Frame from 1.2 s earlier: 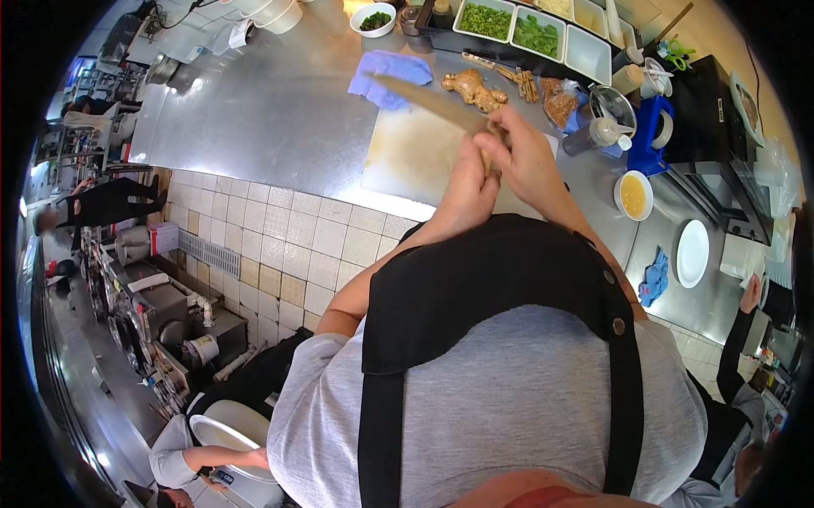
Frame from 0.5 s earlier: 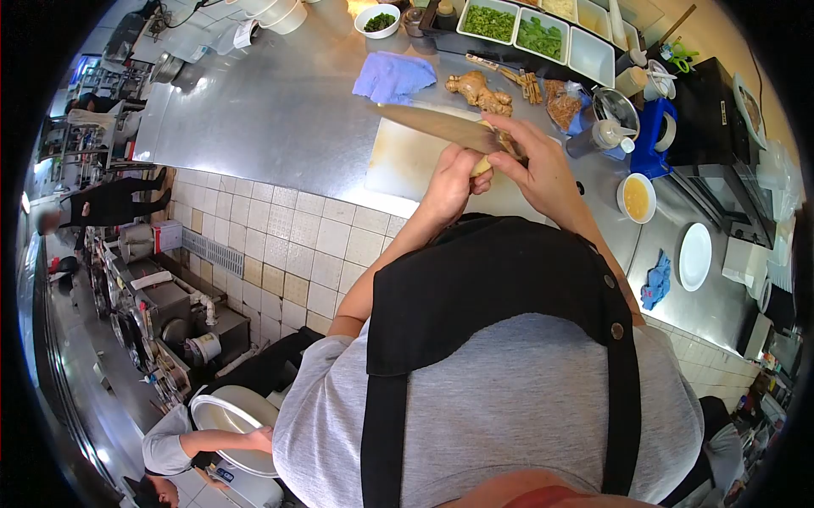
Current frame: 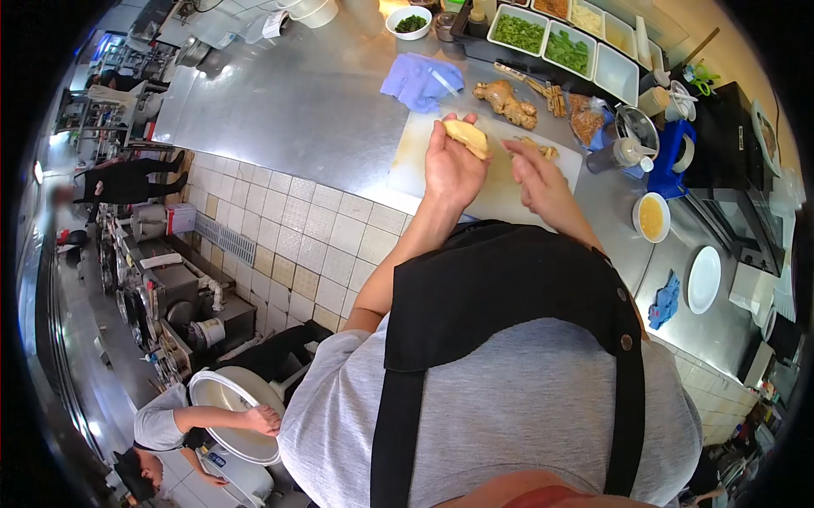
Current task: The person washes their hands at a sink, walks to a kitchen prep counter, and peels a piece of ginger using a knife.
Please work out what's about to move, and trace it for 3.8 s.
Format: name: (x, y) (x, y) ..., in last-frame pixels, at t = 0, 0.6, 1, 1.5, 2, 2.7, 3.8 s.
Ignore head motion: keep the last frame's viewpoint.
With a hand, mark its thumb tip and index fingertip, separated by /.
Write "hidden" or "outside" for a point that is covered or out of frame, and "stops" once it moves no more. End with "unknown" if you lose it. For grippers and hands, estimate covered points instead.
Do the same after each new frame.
large chef's knife: (490, 122) (460, 135) (453, 155) (453, 150) (456, 137) (530, 103) (493, 96)
partly peeled ginger piece: (466, 137) (478, 135) (468, 125) (467, 124) (478, 127) (488, 142) (504, 157)
left hand: (434, 124)/(453, 112) (450, 128)/(465, 121) (449, 124)/(452, 110) (450, 127)/(454, 112) (466, 139)/(469, 115) (495, 155)/(478, 116) (513, 175)/(495, 123)
right hand: (514, 161)/(505, 149) (486, 163)/(496, 111) (471, 180)/(498, 114) (470, 179)/(497, 109) (474, 165)/(492, 107) (525, 126)/(527, 116) (507, 132)/(523, 121)

